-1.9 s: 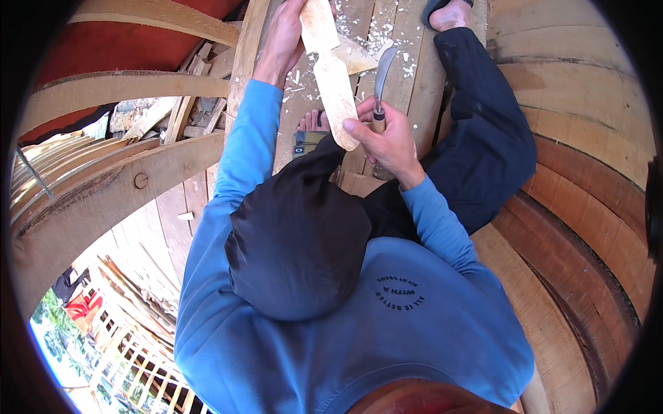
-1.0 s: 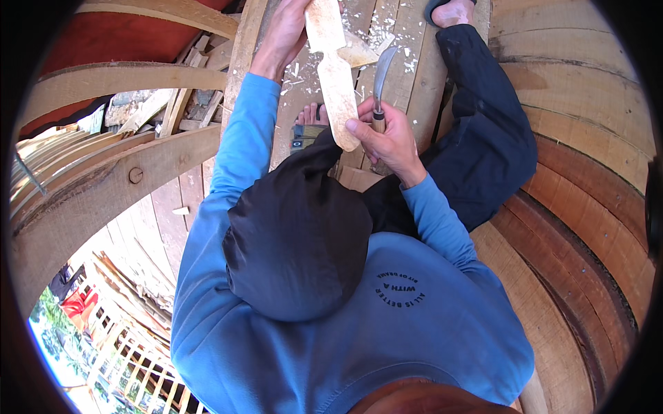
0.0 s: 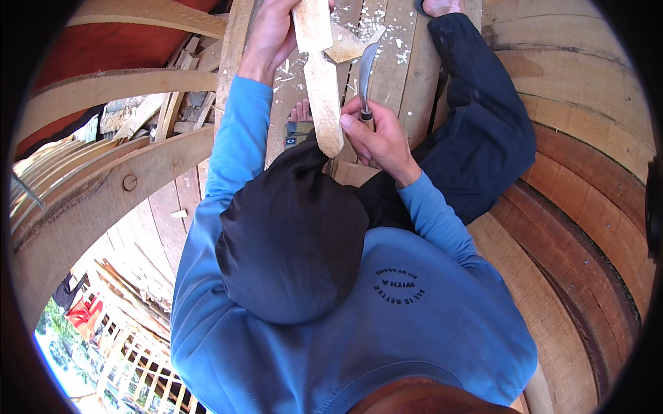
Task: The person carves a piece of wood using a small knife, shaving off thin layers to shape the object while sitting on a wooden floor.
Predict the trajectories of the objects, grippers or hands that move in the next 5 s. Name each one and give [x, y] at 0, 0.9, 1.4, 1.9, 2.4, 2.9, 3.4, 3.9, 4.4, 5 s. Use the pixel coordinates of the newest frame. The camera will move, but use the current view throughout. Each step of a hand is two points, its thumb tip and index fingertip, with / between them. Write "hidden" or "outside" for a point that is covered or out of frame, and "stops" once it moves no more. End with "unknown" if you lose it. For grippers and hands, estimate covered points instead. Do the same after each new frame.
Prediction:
right hand: [343, 118]/[343, 123] [345, 116]/[347, 122] [342, 119]/[346, 121] [333, 127]/[342, 121] [331, 127]/[339, 120] [352, 111]/[347, 115] [356, 109]/[336, 121] [353, 110]/[346, 120] [351, 117]/[347, 126] [351, 117]/[347, 127]

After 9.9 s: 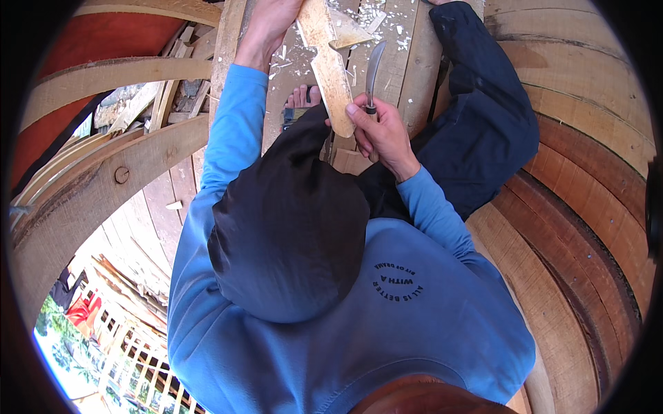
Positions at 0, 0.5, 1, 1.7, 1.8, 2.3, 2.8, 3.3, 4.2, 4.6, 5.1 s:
notched pale wooden piece: [322, 46] [321, 45] [322, 45] [318, 52] [317, 54] [325, 49] [354, 22] [350, 18] [331, 34] [332, 40] [326, 52]
small curved-blade knife: [370, 100] [370, 100] [370, 102] [390, 74] [395, 84] [361, 78] [382, 53] [383, 57] [368, 69] [365, 75] [351, 84]
left hand: outside outside outside outside outside outside [345, 64]/[351, 62] [336, 58]/[348, 48] [327, 64]/[321, 64] [323, 72]/[313, 74] [320, 86]/[311, 93]
right hand: [350, 106]/[348, 113] [350, 106]/[348, 113] [346, 108]/[348, 117] [380, 81]/[377, 102] [373, 83]/[371, 95] [326, 90]/[335, 90] [348, 56]/[353, 58] [385, 60]/[374, 87] [371, 75]/[385, 97] [368, 83]/[386, 107] [356, 91]/[368, 105]

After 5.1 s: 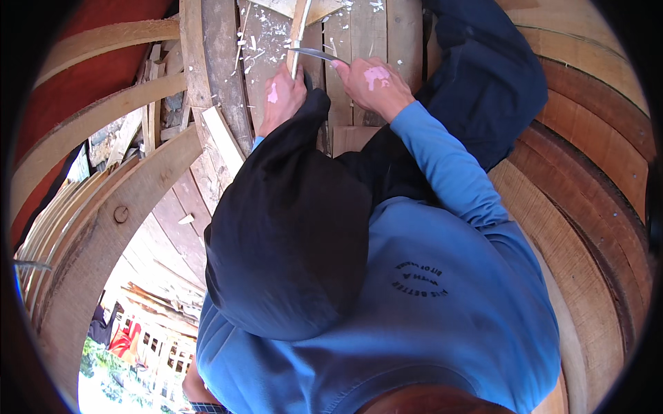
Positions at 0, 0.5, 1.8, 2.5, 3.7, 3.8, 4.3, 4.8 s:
notched pale wooden piece: [297, 31] [301, 36] [303, 41] [293, 43] [286, 46] [282, 47] [291, 44] [284, 52]
small curved-blade knife: [331, 58] [330, 64] [333, 62] [327, 61] [317, 54] [313, 55] [323, 52] [316, 54]
left hand: [301, 67]/[293, 76] [304, 73]/[298, 78] [303, 72]/[296, 75] [300, 71]/[295, 78] [301, 75]/[298, 76] [307, 79]/[302, 73] stops
right hand: [338, 65]/[355, 76] [333, 65]/[356, 83] [337, 69]/[353, 80] [328, 63]/[357, 79] [320, 64]/[336, 72] [316, 61]/[333, 73] [327, 55]/[348, 60] [317, 61]/[332, 67]

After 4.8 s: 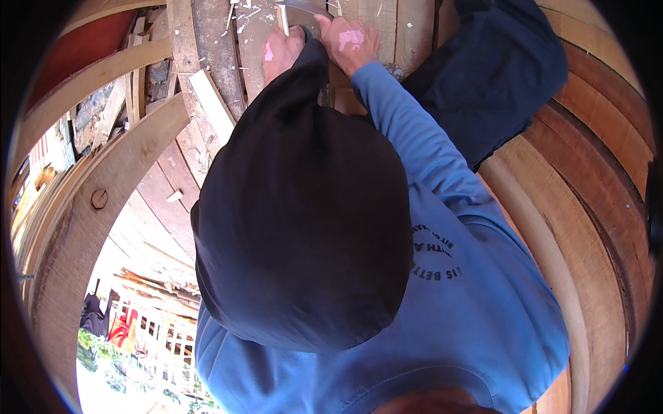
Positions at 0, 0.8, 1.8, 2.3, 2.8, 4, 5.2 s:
notched pale wooden piece: [282, 9] [288, 9] [287, 8] [287, 14] [281, 9] outside outside
small curved-blade knife: [318, 11] [323, 6] [326, 7] [322, 12] [322, 17] [386, 8] [383, 10]
left hand: [307, 40]/[296, 32] [303, 36]/[297, 34] [302, 32]/[291, 38] [302, 28]/[289, 36] [298, 27]/[292, 36] outside outside
right hand: [320, 18]/[334, 27] [331, 9]/[346, 17] [336, 13]/[354, 21] [331, 16]/[346, 17] [325, 16]/[355, 42] [371, 10]/[377, 25] [369, 16]/[374, 29]

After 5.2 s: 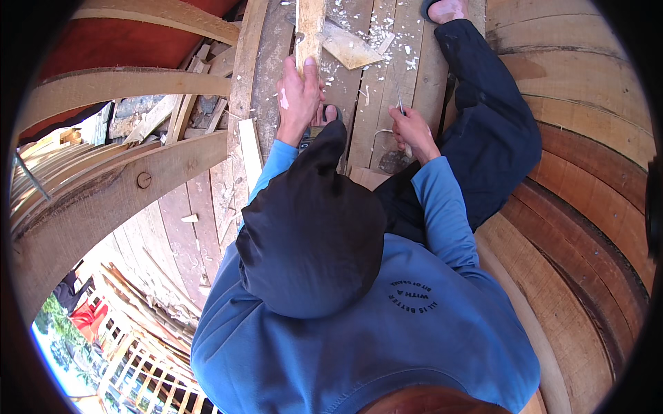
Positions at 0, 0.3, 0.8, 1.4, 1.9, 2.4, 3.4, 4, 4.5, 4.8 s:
notched pale wooden piece: [310, 35] [311, 35] [316, 38] [338, 45] [337, 47] [341, 48] [354, 67] [349, 63] [354, 72] [353, 64]
small curved-blade knife: [401, 105] [399, 105] [390, 93] [390, 78] [381, 79] [383, 73] [398, 95] [395, 81] [395, 98] [399, 87]
left hand: [312, 60]/[308, 66] [313, 60]/[309, 69] [315, 59]/[320, 67] [349, 82]/[341, 75] [349, 82]/[342, 81] [353, 88]/[346, 81] [336, 116]/[342, 94] [340, 108]/[334, 89] stops
right hand: [389, 108]/[391, 120] [388, 107]/[389, 121] [389, 98]/[389, 118] [395, 85]/[408, 93] [386, 82]/[400, 96] [389, 77]/[400, 92] [403, 95]/[414, 100] [401, 85]/[417, 99] [400, 98]/[421, 113] [405, 91]/[426, 108]

